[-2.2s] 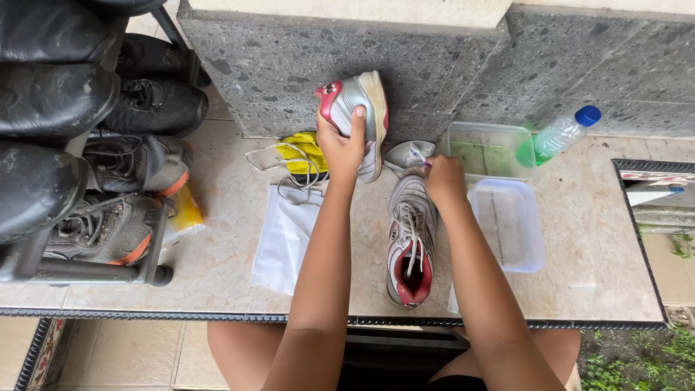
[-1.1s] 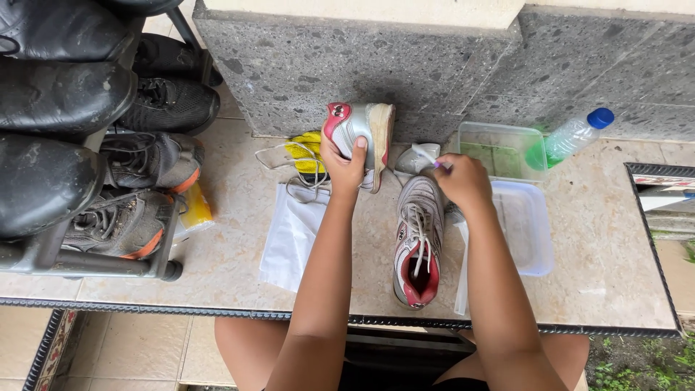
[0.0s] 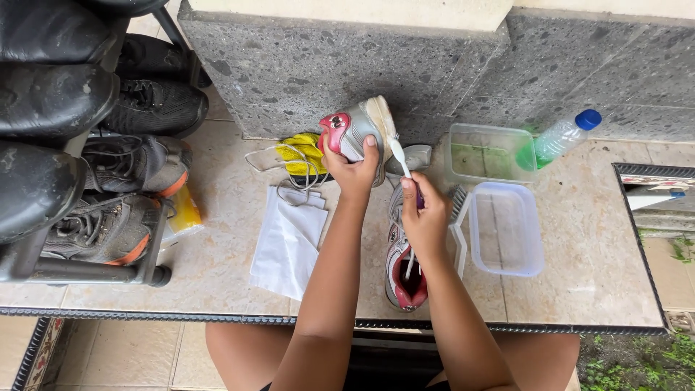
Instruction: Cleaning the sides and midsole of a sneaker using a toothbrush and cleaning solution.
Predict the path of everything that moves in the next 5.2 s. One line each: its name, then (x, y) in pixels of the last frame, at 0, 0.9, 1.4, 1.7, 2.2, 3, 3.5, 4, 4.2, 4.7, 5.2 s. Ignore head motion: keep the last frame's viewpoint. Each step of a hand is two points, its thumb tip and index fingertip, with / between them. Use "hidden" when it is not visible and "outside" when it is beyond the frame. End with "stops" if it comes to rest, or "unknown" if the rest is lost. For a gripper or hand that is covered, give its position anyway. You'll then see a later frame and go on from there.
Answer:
white and pink sneaker without laces: (362, 137) (368, 141) (375, 143) (369, 137) (368, 130) (366, 131) (367, 133) (371, 135) (370, 135) (368, 135) (363, 138)
purple and white toothbrush: (408, 175) (408, 170) (409, 158) (403, 170) (408, 153) (408, 145) (408, 155) (411, 170) (409, 173) (407, 175) (402, 160)
left hand: (375, 137)/(328, 130) (385, 147)/(340, 139) (391, 149)/(350, 139) (382, 146)/(342, 136) (380, 132)/(343, 123) (377, 131)/(341, 121) (378, 134)/(342, 122) (387, 139)/(345, 127) (386, 138)/(344, 125) (380, 136)/(343, 123) (370, 139)/(337, 128)
right hand: (406, 181)/(401, 181) (410, 175)/(401, 174) (409, 168)/(403, 167) (404, 174)/(396, 174) (408, 159)/(402, 157) (408, 157)/(399, 163) (407, 167)/(398, 171) (409, 177)/(400, 179) (407, 177)/(398, 179) (405, 178)/(395, 183) (401, 163)/(390, 168)

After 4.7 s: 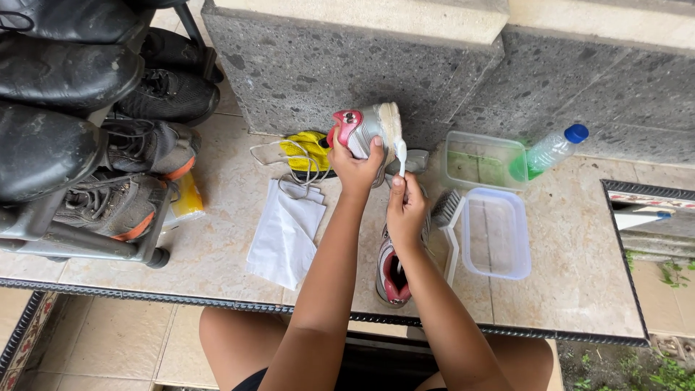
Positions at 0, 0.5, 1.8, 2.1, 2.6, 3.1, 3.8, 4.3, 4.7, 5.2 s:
white and pink sneaker without laces: (367, 136) (362, 138) (376, 132) (374, 130) (364, 132) (371, 117) (371, 121) (364, 121) (381, 124) (376, 126)
purple and white toothbrush: (402, 176) (397, 161) (388, 174) (386, 176) (381, 175) (377, 178) (389, 170) stops
left hand: (378, 138)/(344, 124) (368, 140)/(338, 127) (387, 130)/(357, 113) (382, 128)/(353, 112) (370, 132)/(341, 114) (380, 98)/(348, 84) (381, 108)/(348, 93) (369, 110)/(339, 94) (394, 116)/(364, 101) (382, 119)/(354, 98)
right hand: (400, 178)/(390, 183) (396, 164)/(386, 168) (388, 172)/(377, 185) (387, 173)/(374, 187) (380, 175)/(372, 187) (377, 172)/(367, 185) (394, 170)/(379, 180) (385, 169)/(374, 181) (396, 169)/(380, 184) (391, 164)/(376, 177)

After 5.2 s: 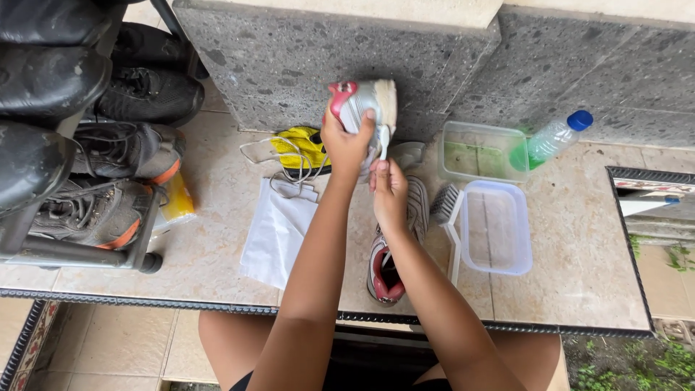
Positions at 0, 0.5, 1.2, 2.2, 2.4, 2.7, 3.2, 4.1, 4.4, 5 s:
white and pink sneaker without laces: (367, 121) (356, 107) (352, 111) (357, 189) (355, 194) (360, 193) (353, 191) (361, 198) stops
purple and white toothbrush: (382, 162) (376, 163) (375, 165) (414, 152) (416, 143) (414, 154) (401, 158) (408, 156) (416, 155) (422, 146)
left hand: (373, 112)/(342, 91) (354, 83)/(327, 68) (351, 97)/(326, 83) (373, 155)/(363, 152) (374, 159)/(359, 160) (386, 161)/(373, 159) (371, 157)/(362, 157) (384, 162)/(369, 166) (383, 162)/(368, 165) (378, 161)/(364, 163)
right hand: (384, 160)/(369, 173) (380, 163)/(366, 175) (377, 168)/(365, 181) (409, 137)/(417, 149) (406, 140)/(415, 147) (409, 147)/(416, 152) (393, 158)/(399, 162) (399, 154)/(405, 157) (411, 150)/(418, 155) (416, 140)/(423, 148)

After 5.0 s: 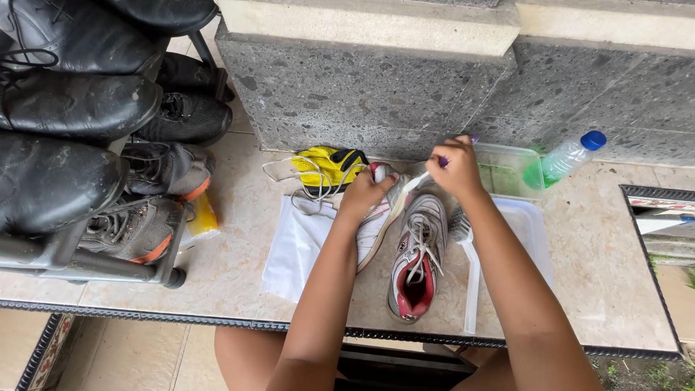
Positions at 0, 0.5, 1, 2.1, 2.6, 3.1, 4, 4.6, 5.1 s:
purple and white toothbrush: (438, 165) (430, 181) (429, 180) (439, 168) (431, 175) (429, 178) (426, 184) (428, 177) (429, 166)
right hand: (432, 159)/(439, 167) (426, 178)/(433, 183) (427, 176)/(432, 186) (432, 167)/(438, 165) (422, 178)/(429, 166) (418, 183)/(422, 169) (418, 186)/(422, 175) (424, 178)/(428, 157) (430, 158)/(431, 172)

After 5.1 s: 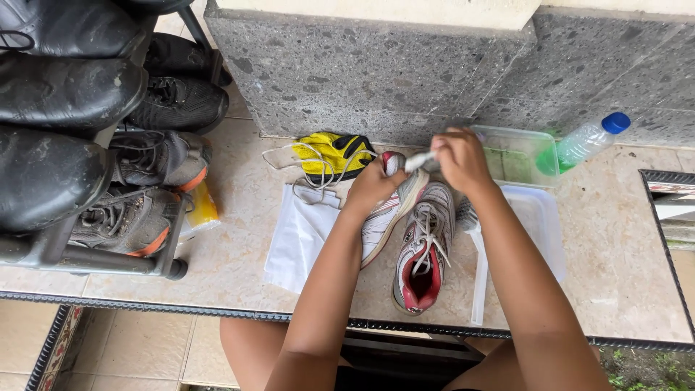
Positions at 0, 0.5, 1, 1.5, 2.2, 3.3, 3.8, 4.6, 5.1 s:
white and pink sneaker without laces: (384, 209) (370, 202) (365, 200) (371, 204) (377, 207) (382, 206) stops
purple and white toothbrush: (437, 153) (417, 163) (420, 165) (425, 175) (436, 159) (432, 173) (451, 157) (432, 169) (440, 162)
left hand: (407, 172)/(396, 171) (382, 153)/(367, 160) (373, 152)/(362, 157) (389, 159)/(381, 161) (397, 163)/(385, 167) (407, 167)/(400, 165) (412, 169)/(402, 166) stops
right hand: (438, 144)/(439, 159) (424, 166)/(422, 181) (428, 159)/(429, 189) (438, 164)/(441, 180) (439, 146)/(444, 149) (436, 160)/(442, 163) (457, 143)/(464, 147) (430, 159)/(437, 161) (445, 149)/(451, 152)

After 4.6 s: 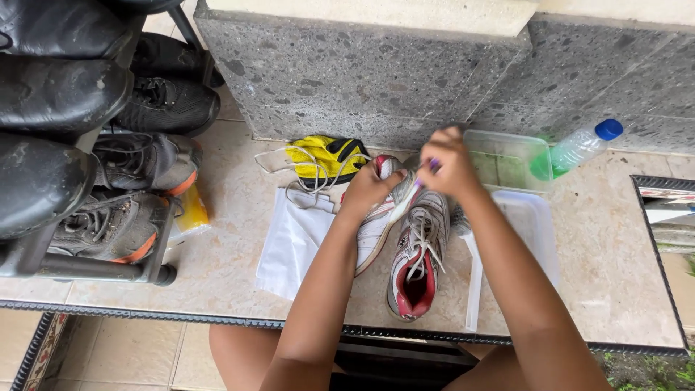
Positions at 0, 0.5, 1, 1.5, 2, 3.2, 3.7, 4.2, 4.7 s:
white and pink sneaker without laces: (377, 214) (377, 214) (376, 212) (375, 214) (376, 213) (371, 210) (373, 211) (365, 208) (350, 205)
purple and white toothbrush: (426, 174) (434, 166) (439, 162) (415, 185) (439, 161) (439, 154) (428, 170) (427, 169) (507, 159)
left hand: (406, 174)/(396, 175) (403, 177)/(393, 175) (404, 173)/(392, 173) (401, 174)/(388, 173) (402, 171)/(388, 171) (394, 168)/(385, 167) (397, 168)/(388, 167) (386, 165)/(379, 165) (350, 158)/(346, 157)
right hand: (424, 164)/(431, 165) (439, 153)/(445, 157) (443, 149)/(447, 151) (418, 169)/(425, 171) (445, 147)/(452, 150) (449, 142)/(452, 147) (431, 157)/(437, 161) (435, 153)/(439, 157) (524, 170)/(518, 168)

